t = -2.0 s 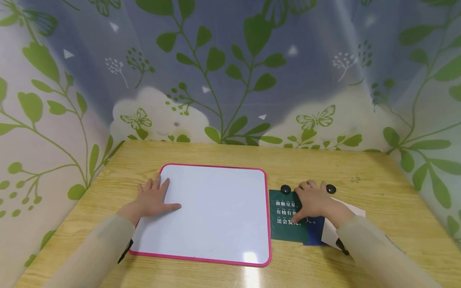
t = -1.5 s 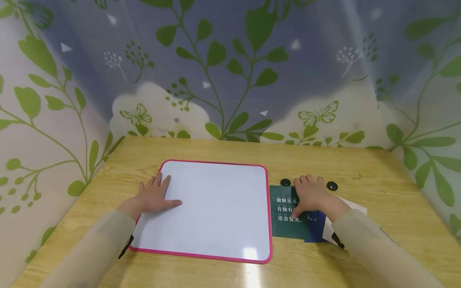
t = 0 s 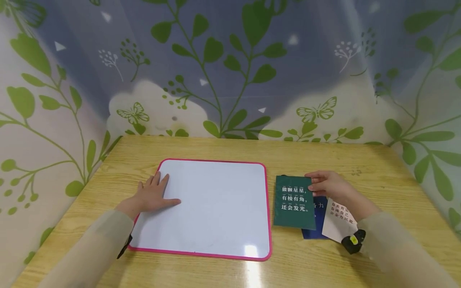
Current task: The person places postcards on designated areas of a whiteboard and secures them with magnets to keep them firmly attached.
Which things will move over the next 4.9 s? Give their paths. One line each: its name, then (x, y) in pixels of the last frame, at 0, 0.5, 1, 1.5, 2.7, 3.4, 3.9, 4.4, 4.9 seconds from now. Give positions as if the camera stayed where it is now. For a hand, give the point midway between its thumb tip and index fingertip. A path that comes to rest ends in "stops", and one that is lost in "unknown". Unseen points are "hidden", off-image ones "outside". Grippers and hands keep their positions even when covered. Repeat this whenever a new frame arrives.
dark green postcard: (295, 202) (269, 203) (248, 205) stops
right hand: (302, 179) (279, 179) (258, 181) (258, 178) (283, 175) stops

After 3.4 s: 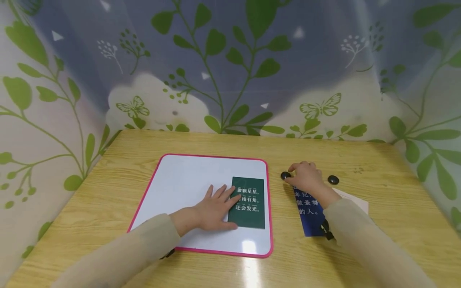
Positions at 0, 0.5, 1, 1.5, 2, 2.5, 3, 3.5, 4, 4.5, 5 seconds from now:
round black magnet: (286, 175) (286, 175) (285, 175) (286, 175) (281, 174) (265, 175) (253, 177) (249, 178) stops
right hand: (285, 173) (284, 173) (282, 174) (282, 175) (277, 174) (263, 174) (251, 176) (247, 178) (247, 179) (256, 178) (276, 182)

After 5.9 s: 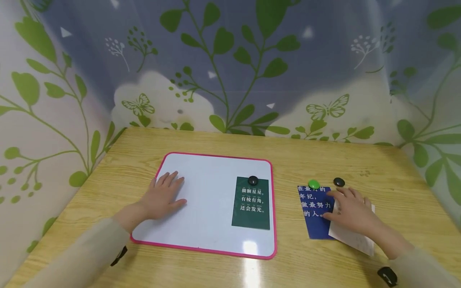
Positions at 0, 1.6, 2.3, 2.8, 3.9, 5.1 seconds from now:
pale pink postcard: (353, 227) (351, 221) (352, 220) (350, 217) (310, 202) (233, 188)
right hand: (320, 202) (351, 206) (357, 204) (356, 199) (318, 179) (245, 166)

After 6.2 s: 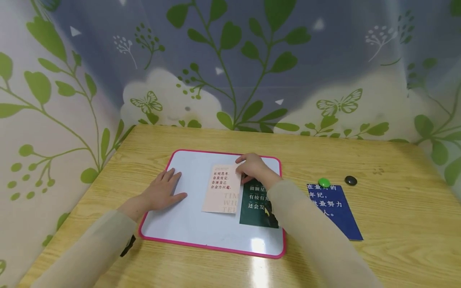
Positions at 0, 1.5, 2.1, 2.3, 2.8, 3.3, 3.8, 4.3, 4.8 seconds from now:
round green magnet: (324, 182) hidden hidden hidden hidden (324, 182) (323, 181) (318, 177) (289, 167)
left hand: (186, 181) (216, 189) (216, 191) (218, 190) stops
right hand: (236, 165) (281, 162) (293, 165) (298, 166) (311, 173) (317, 180) (318, 182) (312, 178) (287, 167)

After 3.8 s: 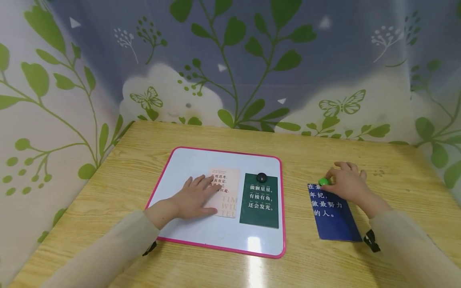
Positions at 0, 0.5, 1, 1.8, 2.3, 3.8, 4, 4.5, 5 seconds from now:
round green magnet: (324, 182) (319, 178) (290, 167) (235, 166) (229, 168) stops
right hand: (318, 182) (313, 178) (288, 167) (234, 165) (228, 168) (261, 171) (276, 172) (308, 183) (320, 194)

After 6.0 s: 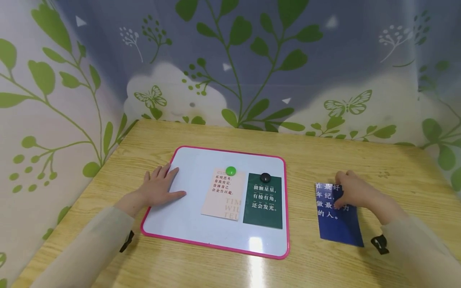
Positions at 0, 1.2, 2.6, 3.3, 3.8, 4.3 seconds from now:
dark blue postcard: (339, 214) (338, 209) (257, 188) (201, 183) (191, 184) (191, 185)
right hand: (329, 193) (334, 180) (270, 161) (221, 159) (209, 157) (212, 150)

